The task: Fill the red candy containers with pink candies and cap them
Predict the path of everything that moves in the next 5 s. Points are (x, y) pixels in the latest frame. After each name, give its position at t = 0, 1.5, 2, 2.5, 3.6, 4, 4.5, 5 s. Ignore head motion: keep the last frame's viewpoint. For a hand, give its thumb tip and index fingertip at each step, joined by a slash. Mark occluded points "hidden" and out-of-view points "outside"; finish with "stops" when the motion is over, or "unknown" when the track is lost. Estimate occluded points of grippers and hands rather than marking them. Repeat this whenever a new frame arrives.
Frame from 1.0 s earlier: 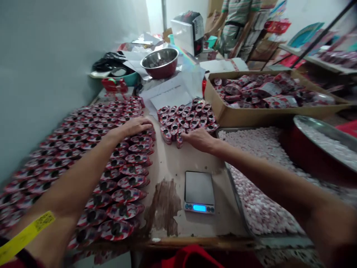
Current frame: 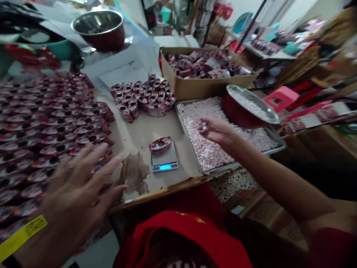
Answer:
red oval candy container: (161, 145) (107, 108) (92, 95) (94, 102) hidden hidden hidden hidden
red oval candy container: hidden hidden (133, 108) (161, 148) stops
handful of pink candies: (204, 128) hidden hidden hidden (173, 132) hidden hidden hidden
left hand: (106, 196)/(105, 171) (116, 115)/(110, 104) (97, 101)/(99, 97) unknown
right hand: (198, 122)/(201, 121) (153, 115)/(153, 116) (141, 109)/(138, 113) (168, 152)/(165, 156) (167, 135)/(167, 131) (159, 142)/(162, 141) (166, 144)/(160, 150) (173, 133)/(178, 133)

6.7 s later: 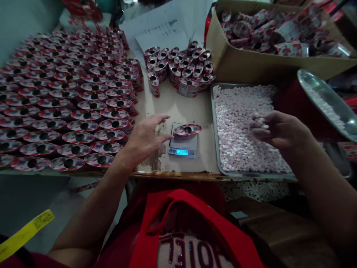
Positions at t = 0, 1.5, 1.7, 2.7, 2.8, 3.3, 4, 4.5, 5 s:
red oval candy container: (187, 131) (187, 131) (187, 131) (187, 131) (187, 131) (187, 131) (188, 122) (129, 40) (133, 55)
red oval candy container: (189, 87) (189, 87) (189, 87) (189, 87) (189, 87) (189, 87) (189, 87) (186, 87) (184, 131)
handful of pink candies: (260, 123) (239, 124) (228, 130) (240, 128) (241, 128) (247, 127) hidden hidden hidden
left hand: (170, 136)/(170, 117) (170, 139)/(170, 119) (175, 137)/(176, 117) (171, 139)/(171, 118) (171, 139)/(172, 118) (179, 141)/(180, 119) (184, 121)/(186, 117) (127, 44)/(132, 34) (134, 58)/(140, 54)
right hand: (256, 119)/(261, 121) (236, 124)/(239, 116) (221, 123)/(222, 124) (197, 112)/(194, 115) (204, 111)/(200, 113) (244, 128)/(246, 117) (210, 93)/(207, 97) (192, 89)/(191, 96) (194, 136)/(187, 137)

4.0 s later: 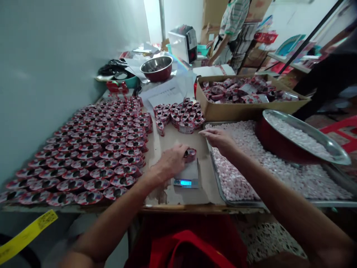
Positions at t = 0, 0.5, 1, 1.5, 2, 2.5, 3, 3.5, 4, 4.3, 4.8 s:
red oval candy container: (189, 155) (146, 103) (148, 111) (152, 116) hidden hidden hidden hidden hidden hidden hidden
red oval candy container: (186, 127) (185, 127) (186, 162) (188, 163) (188, 163) (193, 161) (232, 150) (192, 158) (187, 165) stops
handful of pink candies: hidden hidden hidden hidden hidden hidden hidden (228, 155) (211, 153) (199, 155) hidden
left hand: (186, 155)/(187, 151) (145, 105)/(148, 100) (149, 113)/(153, 110) (155, 120)/(149, 110) (171, 177)/(169, 159) (192, 163)/(195, 157) (227, 150)/(231, 150) (195, 162)/(190, 154) (173, 163)/(170, 152) (164, 157)/(163, 148) (168, 163)/(163, 148)
right hand: (202, 133)/(201, 135) (190, 129)/(190, 134) (195, 167)/(190, 168) (220, 159)/(217, 151) (194, 158)/(191, 160) (213, 155)/(215, 155) unknown

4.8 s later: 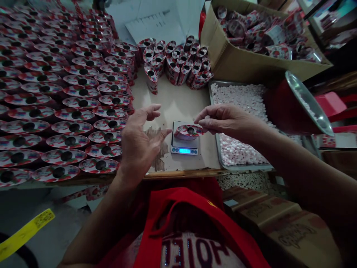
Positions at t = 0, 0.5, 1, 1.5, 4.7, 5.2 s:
red oval candy container: (190, 132) (190, 132) (193, 131) (129, 79) hidden hidden
bunch of white paper and foil sheets: (152, 24) (152, 24) (152, 24) (152, 24) hidden outside
left hand: (167, 129)/(162, 107) (175, 138)/(170, 116) (193, 143)/(195, 122) (141, 86)/(134, 72) unknown
right hand: (196, 123)/(196, 125) (192, 128)/(190, 132) (182, 83)/(179, 84) (158, 74)/(157, 80) (215, 115)/(207, 114) unknown

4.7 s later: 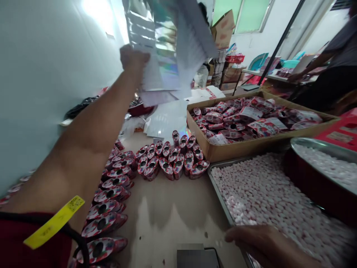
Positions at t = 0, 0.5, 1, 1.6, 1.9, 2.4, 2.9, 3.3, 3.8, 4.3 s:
red oval candy container: hidden hidden outside outside outside outside (110, 131) (131, 147) hidden hidden
red oval candy container: hidden hidden hidden (151, 181) (151, 181) (151, 181) (151, 172) (145, 185) outside outside

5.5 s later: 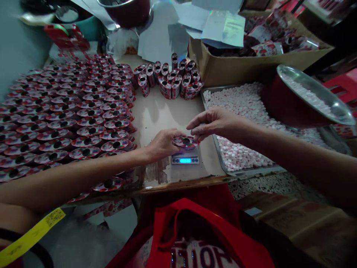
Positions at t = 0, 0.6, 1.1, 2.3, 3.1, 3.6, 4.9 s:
red oval candy container: (185, 142) (231, 118) (214, 104) (117, 60) hidden hidden hidden
red oval candy container: (143, 85) (143, 85) (143, 85) (146, 98) (183, 142) (183, 142) (233, 108)
handful of pink candies: hidden (231, 130) (242, 129) hidden hidden hidden (222, 125)
left hand: (185, 149)/(188, 138) (228, 116)/(236, 110) (211, 110)/(216, 98) (119, 58)/(118, 55) (164, 128)/(170, 118) (175, 158)/(179, 137) (216, 114)/(226, 115)
right hand: (191, 133)/(189, 129) (235, 120)/(231, 118) (235, 122)/(231, 115) (157, 97)/(158, 102) (225, 134)/(221, 125) (185, 132)/(190, 134) (225, 116)/(229, 112)

